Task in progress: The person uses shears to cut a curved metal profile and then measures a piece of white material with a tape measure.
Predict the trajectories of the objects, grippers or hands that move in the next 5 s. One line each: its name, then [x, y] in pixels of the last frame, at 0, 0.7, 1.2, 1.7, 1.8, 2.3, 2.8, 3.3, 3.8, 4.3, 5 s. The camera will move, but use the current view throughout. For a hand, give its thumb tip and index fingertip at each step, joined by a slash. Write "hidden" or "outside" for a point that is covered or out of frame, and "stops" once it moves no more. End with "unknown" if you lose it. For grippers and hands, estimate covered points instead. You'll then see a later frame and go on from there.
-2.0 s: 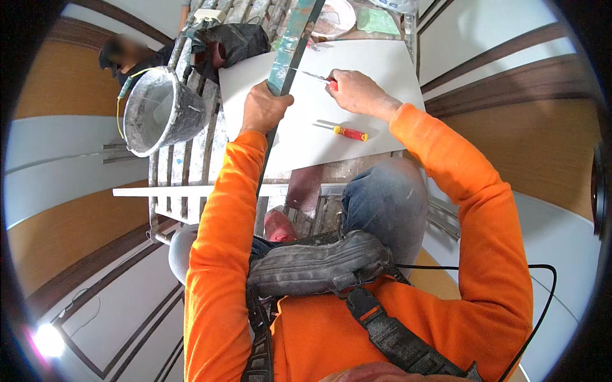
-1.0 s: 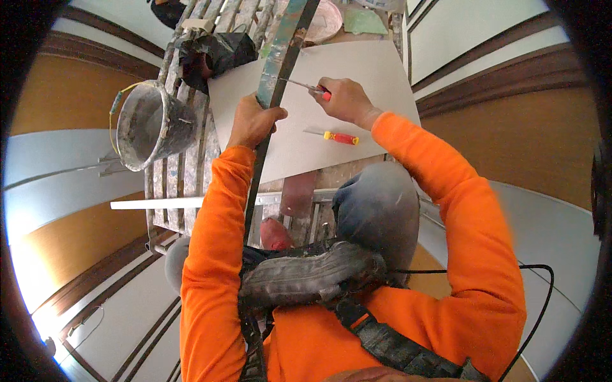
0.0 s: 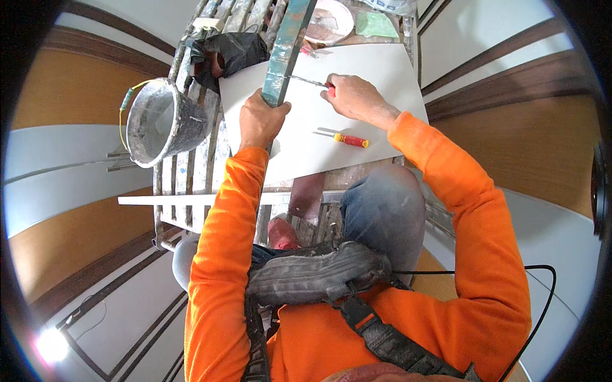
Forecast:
red-handled metal shears: [322, 86] [323, 88] [338, 96] [368, 17] [367, 22] [392, 26] [400, 40] [424, 24] [388, 68] [428, 36] [432, 67]
short green metal profile: [295, 17] [300, 22] [323, 21] [331, 10] [352, 10] [380, 7] [398, 22] [392, 2] [387, 56] [424, 16] [421, 46]
long green metal profile: [273, 94] [261, 199] [269, 190] [275, 180] [280, 188] [287, 199] [276, 205] [262, 180] [274, 177] [298, 86] [292, 140]
left hand: [287, 105]/[272, 102] [289, 106]/[277, 105] [303, 112]/[291, 109] [307, 109]/[288, 105] [322, 118]/[302, 110] [337, 127]/[318, 115] [320, 122]/[305, 113] [288, 90]/[276, 91] [318, 103]/[312, 105] [301, 96]/[288, 92] [298, 150]/[284, 137]
right hand: [325, 94]/[333, 88] [327, 94]/[336, 90] [336, 101]/[347, 100] [347, 4]/[350, 6] outside [369, 3]/[368, 6] [396, 14]/[392, 14] [394, 5]/[397, 0] [389, 43]/[384, 46] [402, 17]/[413, 19] [411, 50]/[419, 50]

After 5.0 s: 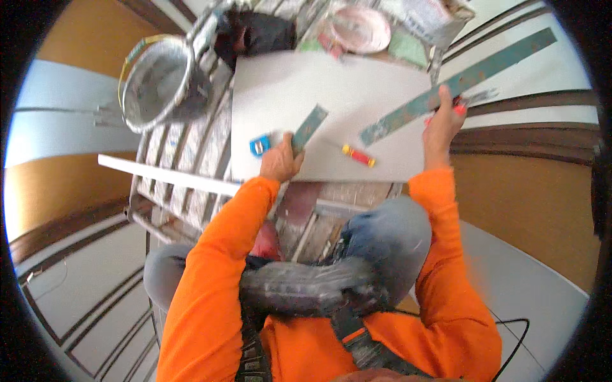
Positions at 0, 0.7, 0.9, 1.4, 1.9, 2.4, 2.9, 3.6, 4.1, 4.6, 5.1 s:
red-handled metal shears: [461, 107] [480, 138] [462, 123] [427, 108] [429, 99] [451, 98] [456, 89] [341, 122] [299, 133] [282, 134] [276, 134]
short green metal profile: [457, 84] [483, 115] [468, 99] [433, 73] [430, 74] [430, 88] [440, 66] [135, 69] [153, 64] [154, 67] [156, 58]
long green metal profile: [298, 141] [391, 66] [338, 158] [292, 204] [265, 198] [268, 172] stops
left hand: [301, 153]/[289, 136] [395, 88]/[377, 51] [386, 124]/[369, 83] [202, 245]/[199, 236] [213, 239]/[211, 232] [242, 195]/[240, 174] [318, 77]/[319, 66] [78, 75]/[106, 48] [86, 57]/[118, 37] [92, 65]/[121, 42] [113, 53]/[142, 40]
right hand: [447, 85]/[452, 87] [465, 116]/[467, 120] [447, 102]/[452, 103] [410, 97]/[407, 100] [415, 91]/[416, 98] [431, 89]/[430, 86] [430, 75]/[429, 74] [321, 137]/[315, 130] [290, 151]/[287, 146] [272, 155]/[271, 156] [272, 160]/[269, 156]

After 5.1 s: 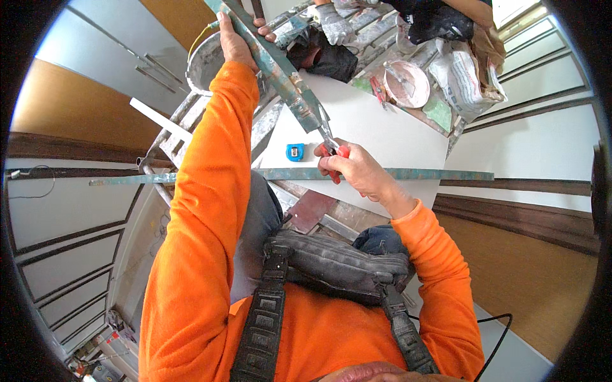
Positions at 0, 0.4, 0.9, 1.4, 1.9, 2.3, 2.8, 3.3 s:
red-handled metal shears: [331, 145] [332, 146] [333, 146] [335, 146] [336, 146] [340, 142] stops
left hand: [219, 14]/[249, 18] [233, 9]/[251, 15] [235, 9]/[250, 17] [230, 2]/[247, 12] outside/[244, 6] [233, 5]/[247, 15] outside/[254, 4] [231, 3]/[256, 11]
right hand: [322, 163]/[318, 160] [324, 162]/[319, 158] [327, 163]/[321, 157] [322, 155]/[325, 163] [323, 155]/[328, 162] [335, 146]/[345, 143] [334, 159]/[330, 156] [334, 157]/[324, 152]

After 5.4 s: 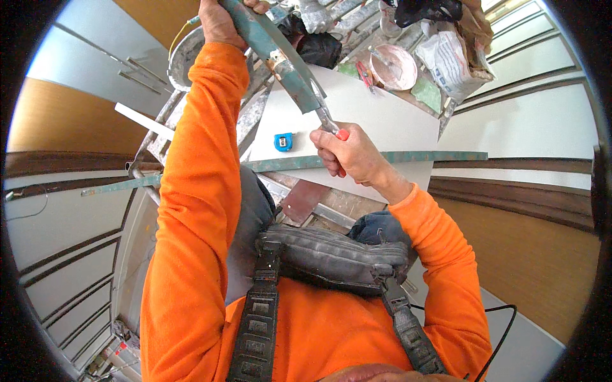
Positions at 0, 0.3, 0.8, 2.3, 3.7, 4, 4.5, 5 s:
red-handled metal shears: [331, 128] [333, 127] [338, 128] [333, 131] [346, 123] [336, 120] stops
short green metal profile: [251, 27] [251, 24] [238, 20] [249, 24] [223, 15] [236, 11] [237, 4] [234, 3]
right hand: [313, 135]/[323, 151] [315, 134]/[324, 147] [328, 142]/[327, 138] [319, 140]/[322, 151] [335, 132]/[330, 136] [324, 131]/[321, 138] [317, 131]/[319, 139] [319, 139]/[319, 137]

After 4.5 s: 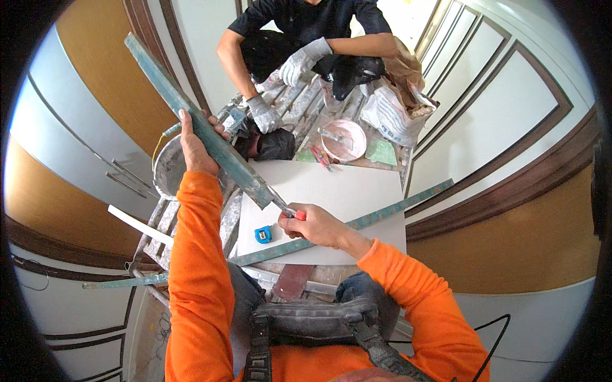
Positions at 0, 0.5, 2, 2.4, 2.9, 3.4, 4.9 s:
red-handled metal shears: [290, 210] [291, 209] [292, 211] [290, 219] [291, 215] [295, 213] [304, 209]
short green metal profile: [199, 126] [196, 127] [213, 131] [215, 131] [215, 136] [216, 137] [199, 137]
left hand: [179, 111]/[205, 112] [173, 115]/[200, 114] [185, 112]/[210, 115] [182, 104]/[210, 106] [176, 105]/[204, 105] [175, 106]/[203, 104] [165, 120]/[190, 111]
right hand: [281, 222]/[285, 228] [284, 228]/[285, 226] [287, 233]/[277, 218] [286, 237]/[283, 234] [287, 232]/[281, 227] [289, 230]/[285, 228] [301, 223]/[303, 209]

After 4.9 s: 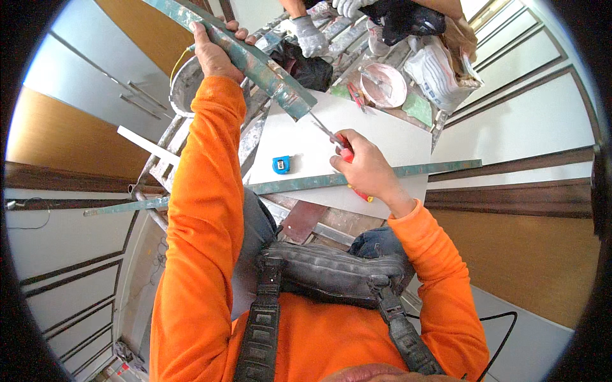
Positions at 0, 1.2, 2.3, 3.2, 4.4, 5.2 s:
red-handled metal shears: [338, 142] [315, 158] [375, 116] [344, 168] [323, 152] [324, 154]
short green metal profile: [229, 46] [224, 38] [309, 97] [218, 59] [237, 55] [238, 54]
left hand: [192, 25]/[224, 18] [188, 21]/[227, 10] [242, 26]/[242, 4] [173, 31]/[200, 27] [196, 27]/[221, 24] [195, 18]/[224, 26]
right hand: [332, 156]/[336, 142] [312, 175]/[313, 168] [362, 144]/[344, 126] [335, 174]/[336, 178] [311, 166]/[308, 163] [315, 167]/[313, 171]

